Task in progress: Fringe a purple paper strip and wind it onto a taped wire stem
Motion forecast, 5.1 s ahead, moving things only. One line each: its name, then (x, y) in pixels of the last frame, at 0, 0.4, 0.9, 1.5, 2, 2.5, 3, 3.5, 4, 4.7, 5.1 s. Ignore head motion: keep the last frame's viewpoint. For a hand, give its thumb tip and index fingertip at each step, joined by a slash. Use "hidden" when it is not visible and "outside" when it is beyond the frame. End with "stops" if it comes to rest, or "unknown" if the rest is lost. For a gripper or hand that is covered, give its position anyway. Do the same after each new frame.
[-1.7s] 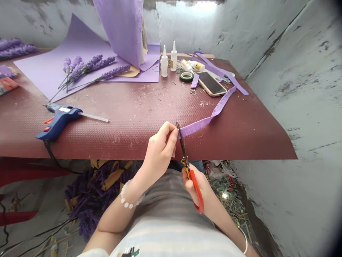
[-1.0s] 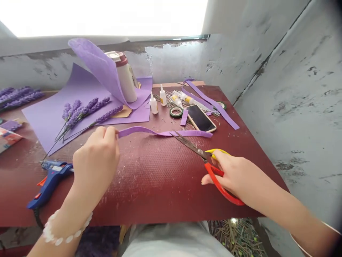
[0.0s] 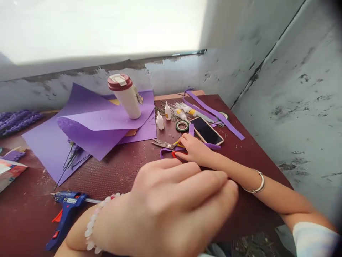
pair of thin wires: hidden hidden hidden hidden hidden hidden hidden (199, 110) (169, 160) (164, 152) (178, 154)
right hand: (176, 150)/(178, 145) (191, 132)/(188, 135) (193, 103)/(194, 105) (192, 110)/(191, 106) (193, 110)/(190, 111) (195, 107)/(192, 110) (197, 109)/(195, 111) (200, 112)/(203, 118) (191, 133)/(181, 138) (199, 130)/(181, 145) (205, 128)/(180, 145)

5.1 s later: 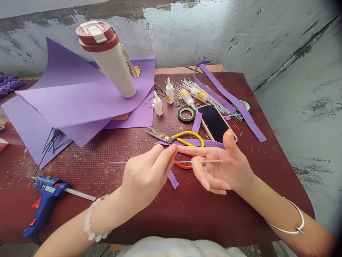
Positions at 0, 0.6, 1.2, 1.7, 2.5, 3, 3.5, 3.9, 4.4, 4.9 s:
pair of thin wires: (175, 161) (169, 173) (175, 171) (176, 162) (177, 151) (175, 146) (158, 157) (158, 161) (163, 167) (158, 169)
left hand: (172, 154)/(175, 148) (172, 162)/(179, 150) (174, 163)/(183, 152) (172, 149)/(170, 157) (188, 165)/(180, 170) (190, 160)/(178, 166) (170, 141)/(174, 154) (168, 137)/(172, 147) (171, 143)/(177, 151) (163, 139)/(165, 147)
right hand: (220, 128)/(179, 152) (226, 130)/(176, 151) (226, 130)/(178, 160) (202, 143)/(183, 147) (185, 171)/(189, 165) (188, 155)/(188, 162) (190, 157)/(194, 171) (186, 202)/(192, 199) (199, 138)/(196, 144) (194, 139)/(198, 148)

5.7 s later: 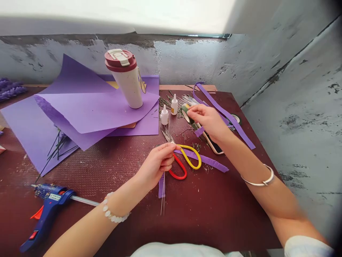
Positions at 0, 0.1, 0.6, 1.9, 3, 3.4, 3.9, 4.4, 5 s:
pair of thin wires: (164, 171) (165, 173) (167, 177) (162, 156) (168, 163) (161, 152) (160, 152) (161, 152) (168, 165)
green floral tape roll: (187, 113) (190, 114) (172, 179) (218, 143) (221, 141) (222, 142) (227, 148) (219, 140) (225, 138)
short purple paper piece: (199, 131) (199, 133) (186, 136) stops
left hand: (178, 145)/(180, 150) (179, 146)/(182, 148) (175, 139)/(173, 157) (169, 135)/(168, 140) (182, 148)/(183, 155) (174, 139)/(171, 144) (168, 135)/(164, 143) (171, 139)/(164, 144) (181, 147)/(173, 155)
right hand: (187, 115)/(188, 119) (195, 110)/(194, 117) (185, 189)/(184, 186) (211, 129)/(212, 138) (216, 142)/(210, 141) (223, 151)/(222, 147) (221, 143)/(218, 145) (212, 141)/(205, 134) (186, 158)/(179, 159)

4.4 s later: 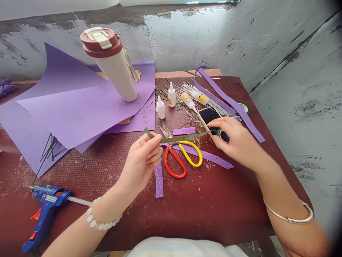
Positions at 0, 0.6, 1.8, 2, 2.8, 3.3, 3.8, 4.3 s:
pair of thin wires: (153, 153) (163, 167) (171, 170) (173, 170) (174, 168) (174, 173) (174, 178) (175, 177)
left hand: (164, 137)/(157, 143) (177, 145)/(168, 154) (183, 154)/(185, 162) (186, 158)/(187, 166) (184, 156)/(186, 164) (187, 157)/(187, 165) (190, 158)/(189, 168) (190, 160)/(192, 173)
right hand: (214, 135)/(206, 128) (184, 156)/(176, 157) (209, 125)/(203, 132) (209, 125)/(205, 132) (210, 127)/(212, 134) (203, 131)/(205, 139) (194, 139)/(196, 147) (198, 138)/(197, 144)

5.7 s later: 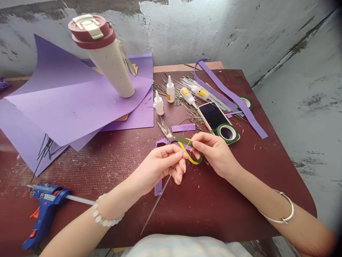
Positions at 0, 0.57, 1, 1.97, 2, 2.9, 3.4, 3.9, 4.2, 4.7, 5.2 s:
pair of thin wires: (169, 180) (169, 185) (166, 182) (167, 183) (167, 185) (166, 185) (167, 186) stops
left hand: (187, 154)/(188, 159) (188, 159)/(190, 167) (189, 156)/(186, 161) (190, 158)/(187, 162) (190, 158)/(186, 162) (189, 159)/(182, 163) (190, 161)/(184, 164) (189, 160)/(184, 163) (190, 162)/(185, 165) stops
right hand: (191, 144)/(192, 146) (188, 152)/(190, 153) (186, 155)/(188, 155) (187, 155)/(190, 153) (187, 155)/(189, 153) (188, 155)/(190, 156) (188, 156)/(188, 155) (188, 157)/(192, 162) (188, 158)/(190, 157) (188, 157)/(191, 157) (190, 156)/(193, 157)

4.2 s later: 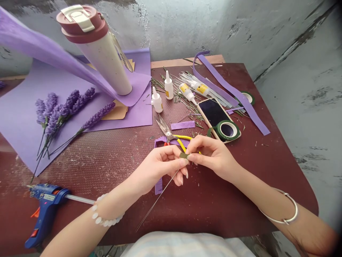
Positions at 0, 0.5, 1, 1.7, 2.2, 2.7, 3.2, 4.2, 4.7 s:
pair of thin wires: (166, 188) (166, 190) (166, 188) (166, 189) (165, 190) (163, 191) (155, 189) (154, 195) (152, 208)
right hand: (187, 157)/(189, 156) (187, 156)/(189, 156) (189, 155)/(192, 156) (189, 158)/(195, 152) (191, 157)/(190, 161) (189, 157)/(190, 160) (187, 152)/(192, 157) (185, 152)/(191, 155) (187, 155)/(188, 156)

